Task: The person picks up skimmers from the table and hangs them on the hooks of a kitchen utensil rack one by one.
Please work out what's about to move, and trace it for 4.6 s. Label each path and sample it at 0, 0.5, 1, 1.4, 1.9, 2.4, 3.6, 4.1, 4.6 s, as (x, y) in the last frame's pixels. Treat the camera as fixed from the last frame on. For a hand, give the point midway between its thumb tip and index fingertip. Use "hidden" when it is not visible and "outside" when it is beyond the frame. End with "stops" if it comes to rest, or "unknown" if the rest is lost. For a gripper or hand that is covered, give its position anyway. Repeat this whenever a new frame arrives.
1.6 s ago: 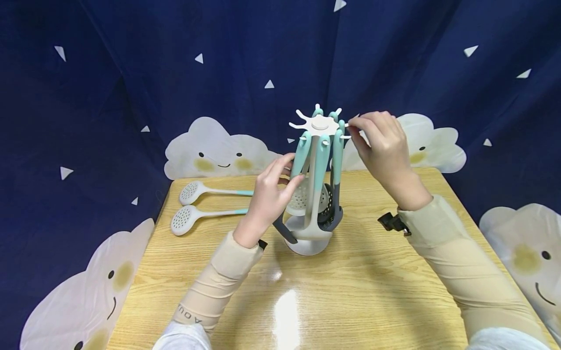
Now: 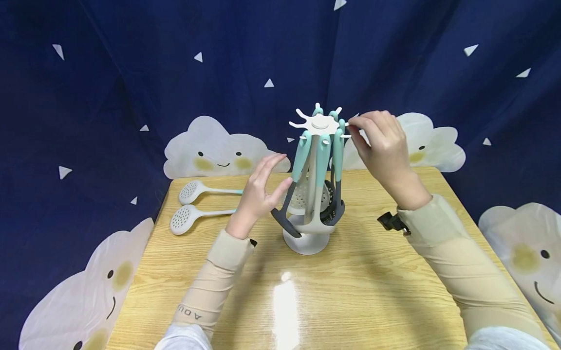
white skimmer with teal handle: (216, 213) (216, 213) (216, 213) (216, 213) (216, 213) (217, 213) (216, 214) (216, 209) (223, 196)
left hand: (290, 167) (268, 174) (251, 194) (247, 205) (244, 214) (244, 214) (240, 211) (239, 203) (239, 188)

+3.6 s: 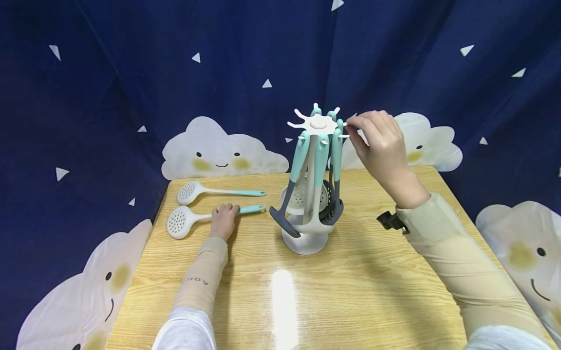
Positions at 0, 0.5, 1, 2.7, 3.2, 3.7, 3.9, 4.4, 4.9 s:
white skimmer with teal handle: (215, 215) (215, 209) (222, 196) (254, 167) (260, 168) (270, 169) (272, 169) (278, 172) (282, 175)
left hand: (239, 212) (238, 204) (237, 188) (267, 152) (271, 153) (279, 155) (282, 156) (286, 158) (290, 160)

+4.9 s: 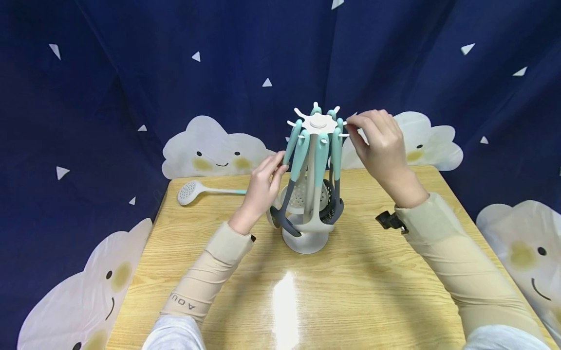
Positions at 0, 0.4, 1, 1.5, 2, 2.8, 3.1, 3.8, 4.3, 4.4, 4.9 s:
dark gray skimmer with teal handle: (290, 188) (290, 188) (290, 188) (290, 188) (290, 188) (290, 188) (290, 188) (290, 188) (299, 190) (299, 190) (304, 193)
left hand: (290, 159) (292, 160) (292, 161) (278, 168) (269, 200) (291, 222) (293, 223) (293, 224) (292, 228) stops

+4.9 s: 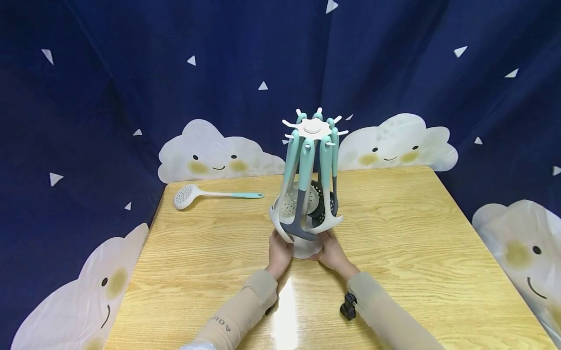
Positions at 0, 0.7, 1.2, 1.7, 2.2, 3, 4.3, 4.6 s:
dark gray skimmer with teal handle: (301, 196) (308, 198) (312, 198) (316, 198) stops
white skimmer with teal handle: (285, 186) (290, 189) (293, 191) (296, 194) stops
left hand: (291, 233) (292, 240) (293, 242) (296, 246) (297, 248) (274, 233) (242, 200) (239, 200)
right hand: (316, 241) (318, 242) (319, 244) (321, 242) (322, 242) (345, 220) (366, 127) (358, 122)

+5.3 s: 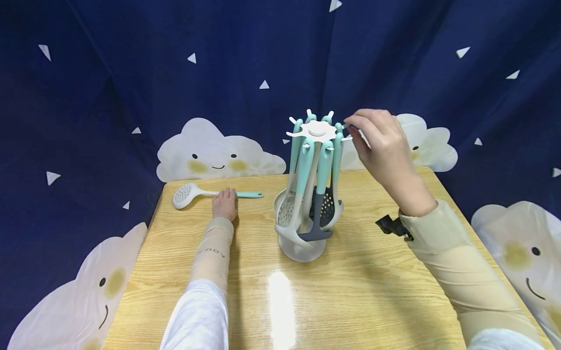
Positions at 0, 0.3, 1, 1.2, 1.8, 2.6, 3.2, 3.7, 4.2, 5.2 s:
white skimmer with teal handle: (216, 193) (216, 193) (218, 194) (217, 195) (217, 202) (220, 197) (225, 188) (232, 178) (245, 168) (261, 175)
left hand: (236, 197) (240, 197) (240, 197) (240, 200) (241, 204) (243, 199) (243, 182) (248, 166) (256, 153) (273, 161)

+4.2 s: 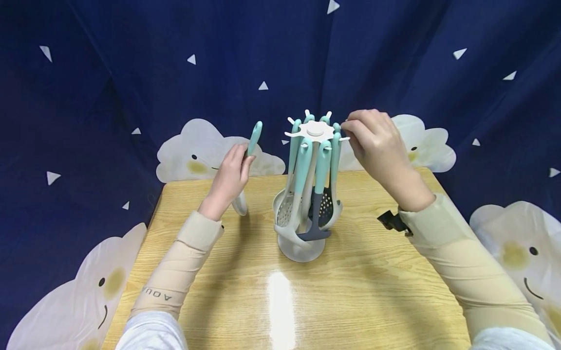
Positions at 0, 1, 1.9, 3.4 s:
white skimmer with teal handle: (244, 168) (259, 175) (273, 180) (279, 185)
left hand: (255, 153) (272, 161) (284, 167) (290, 169)

